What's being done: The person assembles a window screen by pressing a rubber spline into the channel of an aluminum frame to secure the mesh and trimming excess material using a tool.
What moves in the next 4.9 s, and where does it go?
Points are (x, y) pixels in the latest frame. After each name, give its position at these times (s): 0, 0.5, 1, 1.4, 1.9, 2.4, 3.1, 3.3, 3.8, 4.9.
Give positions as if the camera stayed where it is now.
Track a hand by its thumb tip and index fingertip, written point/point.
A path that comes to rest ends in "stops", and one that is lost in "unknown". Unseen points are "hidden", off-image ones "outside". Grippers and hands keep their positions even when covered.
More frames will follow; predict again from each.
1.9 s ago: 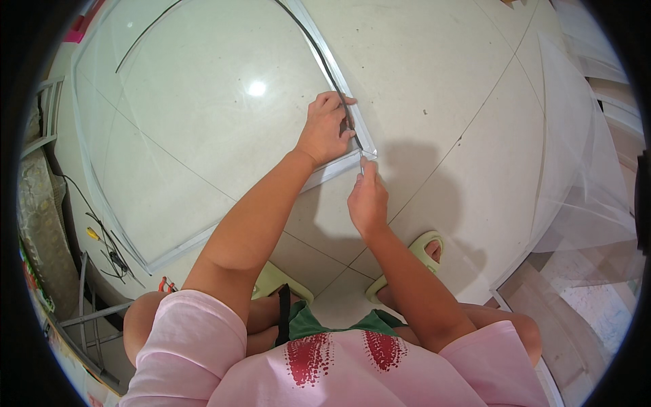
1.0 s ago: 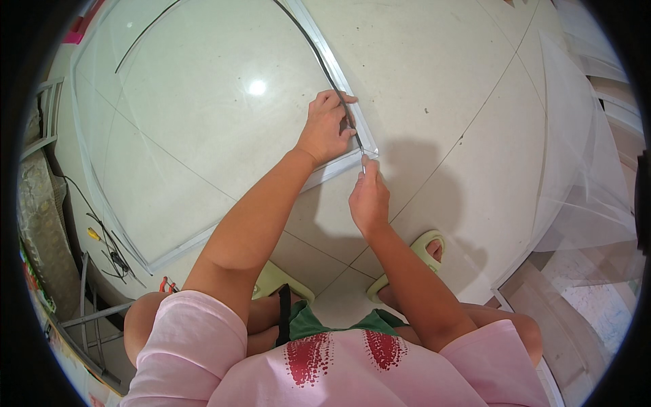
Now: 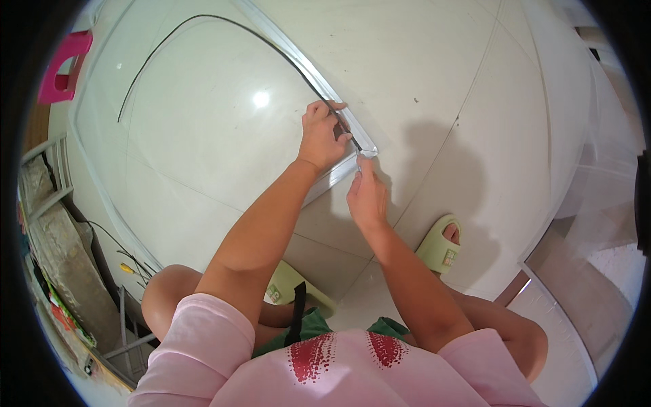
purple-handled screwdriver: (360, 165) (357, 160) (357, 161) (359, 162) (360, 164) (358, 161) (356, 157) (358, 158) (357, 159) (353, 149)
long black rubber spline: (222, 18) (242, 26) (244, 22) (242, 21) (245, 21) (235, 17) stops
left hand: (346, 138)/(345, 131) (344, 137)/(342, 130) (343, 161)/(353, 144) (341, 165)/(354, 141) (341, 170)/(355, 145) (335, 161)/(354, 141) (338, 159)/(355, 140) (341, 158)/(354, 140) (328, 147)/(350, 129) (324, 148)/(349, 131)
right hand: (359, 177)/(363, 158) (354, 174)/(358, 155) (354, 171)/(358, 154) (359, 169)/(360, 154) (357, 178)/(361, 160) (356, 172)/(360, 157) (350, 172)/(355, 154) (352, 169)/(357, 152) (354, 168)/(358, 152) (349, 162)/(355, 145)

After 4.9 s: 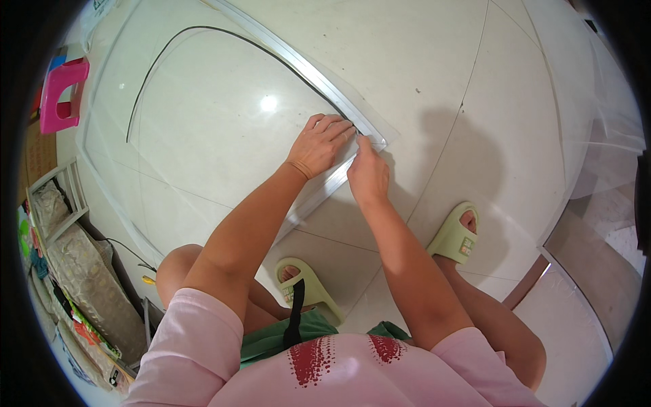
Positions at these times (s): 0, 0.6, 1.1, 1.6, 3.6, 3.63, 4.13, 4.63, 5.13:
purple-handled screwdriver: (360, 146) (367, 153) (370, 158) (373, 159) (380, 144) (380, 145) (393, 223) (349, 308) (333, 321)
long black rubber spline: (225, 31) (224, 30) (225, 30) (228, 31) (211, 26) stops
left hand: (331, 147)/(354, 129) (342, 154)/(358, 134) (345, 156)/(362, 139) (344, 160)/(366, 142) (356, 185)/(365, 167) (359, 188)/(367, 170) (384, 270)/(384, 263) (325, 373)/(326, 363) (314, 367)/(313, 357)
right hand: (358, 159)/(361, 142) (364, 167)/(367, 146) (369, 172)/(372, 152) (371, 172)/(373, 151) (375, 148)/(379, 140) (375, 147)/(379, 140) (386, 225)/(390, 222) (337, 316)/(346, 310) (314, 326)/(329, 318)

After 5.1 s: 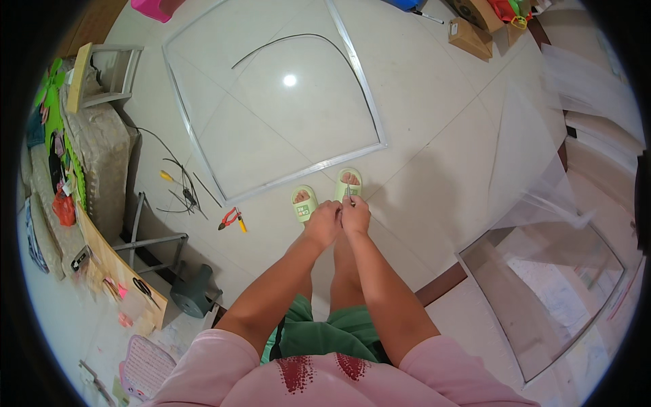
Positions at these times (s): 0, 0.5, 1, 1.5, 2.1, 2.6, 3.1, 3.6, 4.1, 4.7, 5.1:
purple-handled screwdriver: (351, 198) (311, 210) (275, 220) (235, 230) (212, 205) (215, 178) (218, 184) (214, 158) (196, 180) (179, 153) (195, 138)
short black rubber spline: (207, 189) (207, 189) (207, 189) (207, 189) (207, 189) (207, 189) (207, 189) (204, 187) (196, 173) (181, 148) (195, 132)
left hand: (340, 214)/(340, 210) (326, 214)/(326, 209) (264, 238)/(267, 239) (231, 252)/(233, 252) (210, 225)/(212, 227) (228, 193)/(231, 193) (250, 212)/(250, 208) (224, 196)/(220, 198) (214, 184)/(212, 186) (231, 166)/(217, 170) (229, 163)/(215, 166)
right hand: (345, 196)/(347, 200) (331, 191)/(332, 195) (269, 224)/(277, 225) (232, 236)/(241, 236) (211, 213)/(218, 211) (216, 186)/(222, 182) (221, 190)/(225, 188) (216, 158)/(215, 158) (199, 180)/(199, 182) (182, 154)/(180, 152) (201, 139)/(196, 138)

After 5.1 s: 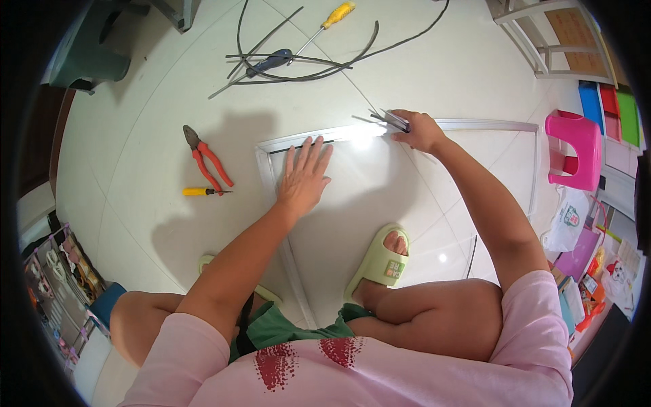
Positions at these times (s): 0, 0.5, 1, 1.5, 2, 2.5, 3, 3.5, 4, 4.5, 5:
purple-handled screwdriver: (397, 120) (394, 112) (397, 116) (409, 104) (495, 139) (380, 221) (367, 198) (363, 186) (364, 168) stops
short black rubber spline: (409, 128) (402, 120) (406, 125) (414, 112) (485, 147) (386, 238) (370, 221) (369, 187) (380, 165) stops
aluminum screen frame with mesh: (419, 224) (419, 224) (419, 224) (415, 223) (406, 235) (423, 243) (413, 246) (402, 246) stops
left hand: (328, 180)/(329, 147) (340, 182)/(346, 147) (345, 177)/(348, 144) (341, 141)/(342, 127) (338, 141)/(340, 131) (339, 157)/(340, 147) (326, 168)/(321, 155) (333, 163)/(331, 158) (335, 166)/(333, 160) (306, 175)/(304, 168) (303, 177)/(303, 173)
right hand: (394, 138)/(394, 118) (399, 129)/(403, 123) (408, 124)/(407, 119) (402, 113)/(413, 111) (475, 131)/(477, 141) (376, 232)/(385, 223) (352, 211)/(382, 185) (346, 186)/(358, 186) (340, 172)/(359, 169) (341, 169)/(361, 168) (340, 171)/(358, 172)

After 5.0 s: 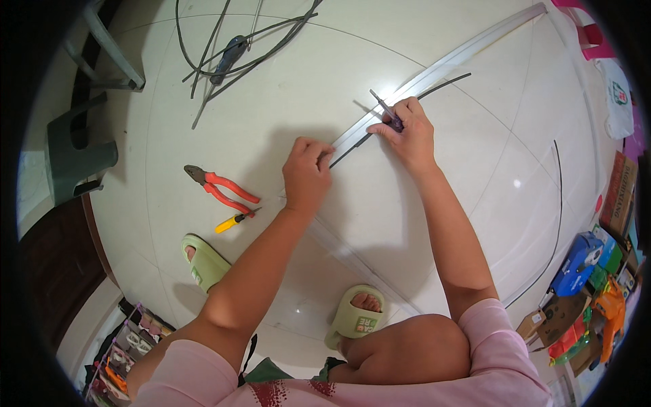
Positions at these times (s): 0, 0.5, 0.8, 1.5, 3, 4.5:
purple-handled screwdriver: (390, 115) (390, 113) (399, 111) (393, 111) (389, 164) (384, 165)
left hand: (332, 154)/(329, 151) (356, 145)/(351, 143) (360, 143)/(353, 141) (361, 140)/(353, 139) (355, 147)/(352, 141) (348, 148)/(350, 137)
right hand: (369, 128)/(391, 120) (371, 127)/(391, 119) (379, 126)/(393, 119) (378, 124)/(392, 111) (397, 181)/(375, 146) (392, 182)/(368, 149)

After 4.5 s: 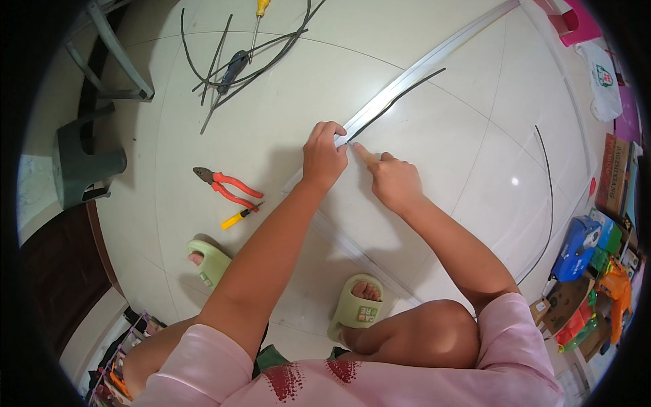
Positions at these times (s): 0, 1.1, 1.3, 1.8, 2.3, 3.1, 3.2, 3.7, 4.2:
purple-handled screwdriver: (374, 159) (382, 158) (385, 155) (384, 152) (384, 159) (392, 148) stops
left hand: (341, 146)/(342, 136) (349, 141)/(347, 132) (348, 138)/(346, 130) (350, 140)/(348, 132) (353, 141)/(348, 133) (360, 131)/(357, 118) stops
right hand: (382, 173)/(359, 145) (384, 175)/(366, 146) (386, 170)/(370, 139) (388, 172)/(369, 137) (387, 177)/(367, 142) (393, 167)/(376, 135) (393, 168)/(377, 136) (390, 166)/(376, 135) (395, 169)/(376, 135)

